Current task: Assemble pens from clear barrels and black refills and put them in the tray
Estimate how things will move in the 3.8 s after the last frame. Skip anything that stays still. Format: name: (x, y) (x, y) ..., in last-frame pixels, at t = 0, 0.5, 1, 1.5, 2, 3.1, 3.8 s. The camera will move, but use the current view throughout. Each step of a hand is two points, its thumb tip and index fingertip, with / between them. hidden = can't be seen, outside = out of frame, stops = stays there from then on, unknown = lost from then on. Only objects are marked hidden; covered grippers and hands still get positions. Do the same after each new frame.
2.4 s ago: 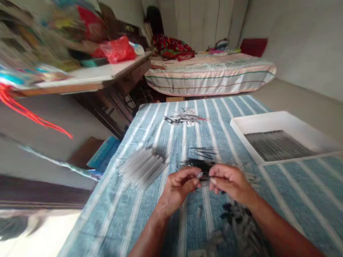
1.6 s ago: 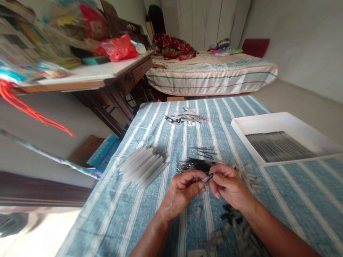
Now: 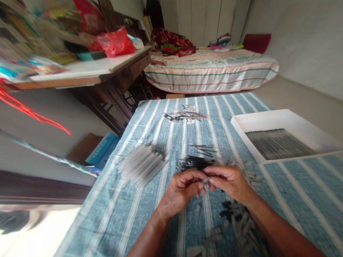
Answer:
left hand: (206, 185)/(211, 183) (207, 184)/(208, 182) (207, 183)/(210, 183) (205, 185)/(210, 187) (202, 186)/(206, 191) (203, 183)/(205, 186) (203, 181)/(203, 185)
right hand: (209, 180)/(204, 174) (213, 169)/(212, 168) (211, 177)/(210, 176) (208, 181)/(208, 182) (205, 179)/(212, 190) (203, 176)/(211, 183) (203, 177)/(215, 186)

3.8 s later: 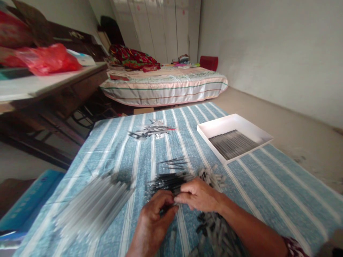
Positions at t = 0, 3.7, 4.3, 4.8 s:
clear pen barrel: (174, 204) (101, 209) (163, 189) (163, 188)
small black pen tip: hidden (74, 183) (142, 173) (140, 177)
left hand: (175, 206)/(175, 211) (110, 195)/(119, 192) (157, 181)/(156, 183) (158, 182)/(155, 184)
right hand: (175, 201)/(188, 207) (207, 195)/(206, 198) (189, 208)/(191, 208) (188, 204)/(190, 205)

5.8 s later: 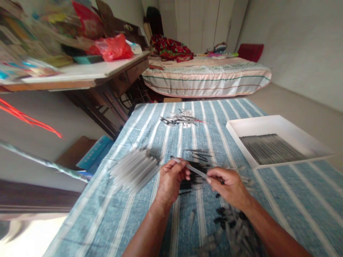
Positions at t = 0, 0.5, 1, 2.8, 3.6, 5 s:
clear pen barrel: hidden hidden hidden hidden (144, 171) (177, 177)
black pen refill: hidden hidden hidden hidden (191, 187) (196, 171)
left hand: (187, 163)/(186, 164) (188, 163)/(187, 166) (193, 163)/(194, 166) (164, 166)/(163, 167) (155, 175)/(158, 178) (178, 181)/(182, 174)

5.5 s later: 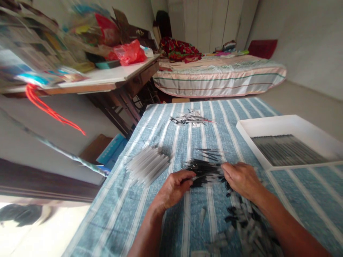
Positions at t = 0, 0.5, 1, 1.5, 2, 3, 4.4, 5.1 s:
clear pen barrel: (191, 179) (202, 182) (199, 177) (205, 184) (208, 185) (207, 186) (209, 187) (209, 188)
black pen refill: (208, 173) (207, 181) hidden hidden hidden hidden hidden hidden
small black pen tip: hidden hidden (228, 192) (216, 184) (213, 182) (211, 183) hidden hidden
left hand: (192, 184)/(198, 181) (203, 187)/(208, 183) (201, 182)/(205, 173) (207, 188)/(211, 180) (211, 191)/(214, 186) (209, 191)/(211, 186) (210, 192)/(208, 191) (210, 192)/(209, 192)
right hand: (227, 168)/(225, 172) (214, 180)/(212, 185) (233, 193)/(233, 199) (217, 188)/(219, 187) (215, 185)/(214, 185) (213, 185)/(211, 186) (211, 181)/(219, 192) (210, 185)/(215, 190)

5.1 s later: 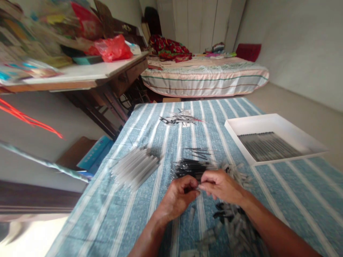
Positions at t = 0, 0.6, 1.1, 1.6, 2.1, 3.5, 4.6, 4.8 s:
clear pen barrel: (198, 188) (198, 187) (199, 185) (194, 178) (190, 174) (200, 182) (183, 176) (185, 177)
small black pen tip: hidden hidden hidden (198, 173) (193, 168) (208, 177) (161, 163) (162, 165)
left hand: (199, 193)/(198, 193) (196, 193)/(195, 196) (197, 190)/(196, 194) (195, 183)/(191, 190) (193, 180)/(188, 185) (201, 188)/(200, 193) (179, 171)/(174, 169) (180, 171)/(176, 169)
right hand: (199, 185)/(204, 190) (200, 181)/(209, 189) (200, 178)/(209, 187) (226, 156)/(226, 160) (229, 167)/(225, 169) (212, 178)/(211, 179) (202, 188)/(203, 191) (202, 186)/(202, 189)

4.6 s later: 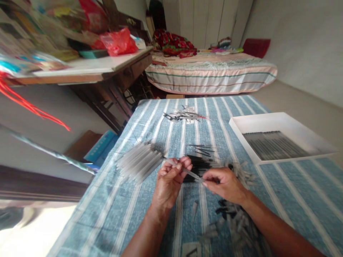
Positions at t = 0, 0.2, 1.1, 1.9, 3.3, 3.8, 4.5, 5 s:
clear pen barrel: (186, 171) (188, 172) (193, 171) (190, 171) (275, 138) (277, 140) hidden hidden
small black pen tip: (165, 158) (165, 159) (169, 164) (168, 165) hidden hidden hidden hidden
left hand: (183, 165)/(178, 163) (184, 166)/(180, 164) (185, 166)/(188, 165) (188, 168)/(187, 167) unknown
right hand: (205, 183)/(205, 187) (205, 182)/(205, 185) (210, 178)/(209, 179) (209, 176)/(208, 180) (275, 142)/(275, 140) (278, 144)/(282, 148) (244, 152)/(245, 158) (207, 178)/(209, 183)

